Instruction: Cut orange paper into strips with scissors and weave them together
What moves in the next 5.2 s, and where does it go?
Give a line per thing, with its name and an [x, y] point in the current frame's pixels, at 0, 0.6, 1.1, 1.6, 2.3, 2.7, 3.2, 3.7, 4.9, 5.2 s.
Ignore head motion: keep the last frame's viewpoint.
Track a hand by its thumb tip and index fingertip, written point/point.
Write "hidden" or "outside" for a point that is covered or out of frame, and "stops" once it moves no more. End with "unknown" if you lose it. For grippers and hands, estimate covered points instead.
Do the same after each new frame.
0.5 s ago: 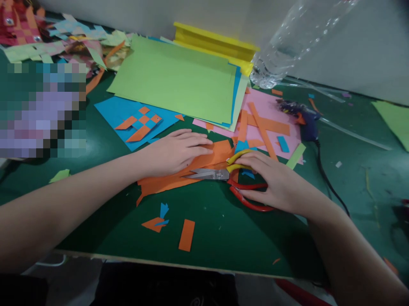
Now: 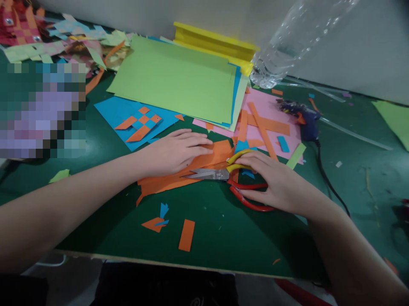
scissors with red and yellow handles: [228, 174] [228, 174] [228, 175] [228, 175] [225, 175] [227, 176] [222, 175] [219, 175] [215, 173] [215, 173]
right hand: [238, 188]/[231, 169] [238, 188]/[232, 169] [238, 188]/[231, 169] [239, 188]/[231, 170] [236, 188]/[229, 168] [238, 188]/[230, 169] [233, 188]/[227, 165] [231, 187]/[226, 164] [228, 183]/[218, 166] [228, 183]/[219, 166]

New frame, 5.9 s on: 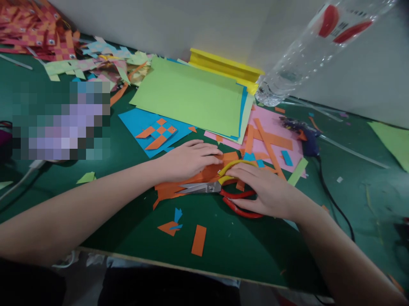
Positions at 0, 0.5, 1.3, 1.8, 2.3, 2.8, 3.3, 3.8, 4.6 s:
scissors with red and yellow handles: [220, 187] [219, 186] [210, 187] [207, 190] [207, 191] [202, 192] [201, 194] [199, 194] [212, 203]
left hand: [201, 163]/[220, 164] [206, 168]/[223, 164] [207, 168]/[221, 165] [207, 167]/[221, 165] [207, 166]/[223, 165] [207, 167]/[222, 165] [207, 168]/[222, 165] [208, 169]/[225, 161] [204, 166]/[221, 163]
right hand: [232, 198]/[223, 179] [230, 198]/[222, 180] [221, 199]/[217, 179] [218, 201]/[215, 181] [219, 202]/[214, 182] [213, 202]/[209, 183] [212, 205]/[208, 186] [209, 206]/[206, 186] [222, 207]/[215, 187]

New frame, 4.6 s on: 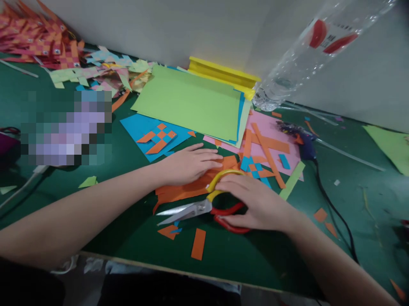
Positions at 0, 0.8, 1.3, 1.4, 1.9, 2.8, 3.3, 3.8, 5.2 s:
scissors with red and yellow handles: [210, 206] [251, 143] [252, 144] [256, 146] stops
long wide orange paper strip: [183, 195] [183, 195] [183, 195] [183, 195] [183, 195] [197, 189] stops
left hand: [203, 169]/[220, 167] [212, 188]/[222, 168] [212, 184]/[221, 168] [212, 184]/[221, 168] [214, 185]/[222, 166] [213, 177]/[220, 168] stops
right hand: [221, 210]/[214, 190] [251, 155]/[256, 143] [252, 155]/[259, 139] [244, 163]/[245, 146] [228, 182]/[226, 170] [231, 178]/[227, 177] [231, 179]/[226, 180] [230, 181]/[224, 177] [227, 181]/[225, 171]

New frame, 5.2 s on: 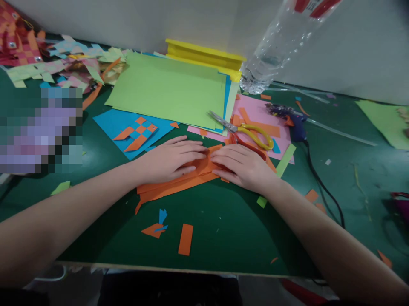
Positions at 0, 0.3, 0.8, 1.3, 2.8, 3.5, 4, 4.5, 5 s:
long wide orange paper strip: [182, 184] [182, 183] [182, 184] [182, 184] [183, 182] [184, 193] [264, 145] [228, 188] [192, 179]
left hand: [196, 168]/[205, 158] [196, 168]/[205, 158] [196, 168]/[205, 158] [196, 168]/[207, 159] [195, 162]/[204, 160] [194, 161]/[204, 159] [193, 164]/[205, 158] [196, 167]/[210, 157] [193, 164]/[215, 159]
right hand: [214, 171]/[211, 161] [215, 171]/[211, 163] [214, 171]/[211, 163] [217, 169]/[213, 166] [219, 169]/[214, 170] [220, 168]/[216, 169] [251, 136]/[247, 142] [230, 165]/[225, 175] [212, 171]/[226, 183]

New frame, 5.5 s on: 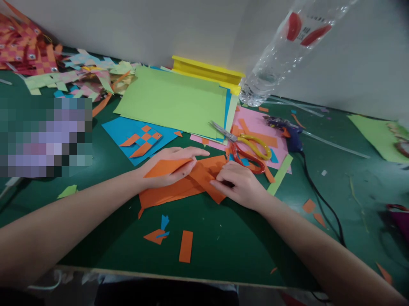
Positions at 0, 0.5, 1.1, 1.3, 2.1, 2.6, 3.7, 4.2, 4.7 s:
long wide orange paper strip: [188, 166] [185, 159] [188, 159] [189, 166] [181, 163] [181, 161] [184, 157] [184, 158] [181, 156]
left hand: [194, 162]/[206, 155] [199, 177]/[207, 163] [200, 185]/[208, 167] [198, 187]/[210, 168] [203, 184]/[206, 171] [200, 183]/[202, 171] [201, 180]/[202, 171] stops
right hand: [212, 181]/[222, 190] [214, 175]/[215, 181] [211, 179]/[213, 183] [210, 181]/[213, 185] [212, 180]/[213, 182] [209, 194]/[209, 176] [210, 185]/[210, 177] [210, 183]/[210, 179] [209, 187]/[214, 184]

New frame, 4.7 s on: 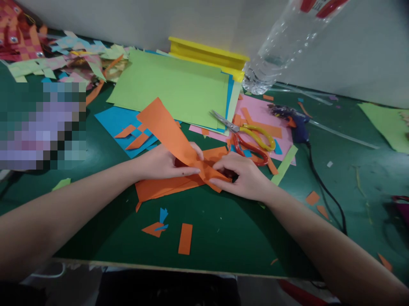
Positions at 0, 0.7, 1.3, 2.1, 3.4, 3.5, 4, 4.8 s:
long wide orange paper strip: [180, 147] [175, 142] [171, 136] [168, 135] [162, 150] [162, 150] [160, 148] [160, 147]
left hand: [199, 171]/[201, 161] [199, 167]/[199, 159] [200, 162]/[198, 156] [198, 160]/[197, 154] [199, 173]/[197, 163] [200, 171]/[195, 165] [201, 169]/[193, 164] [199, 168]/[196, 158]
right hand: [210, 179]/[215, 176] [211, 177]/[211, 169] [212, 172]/[214, 169] stops

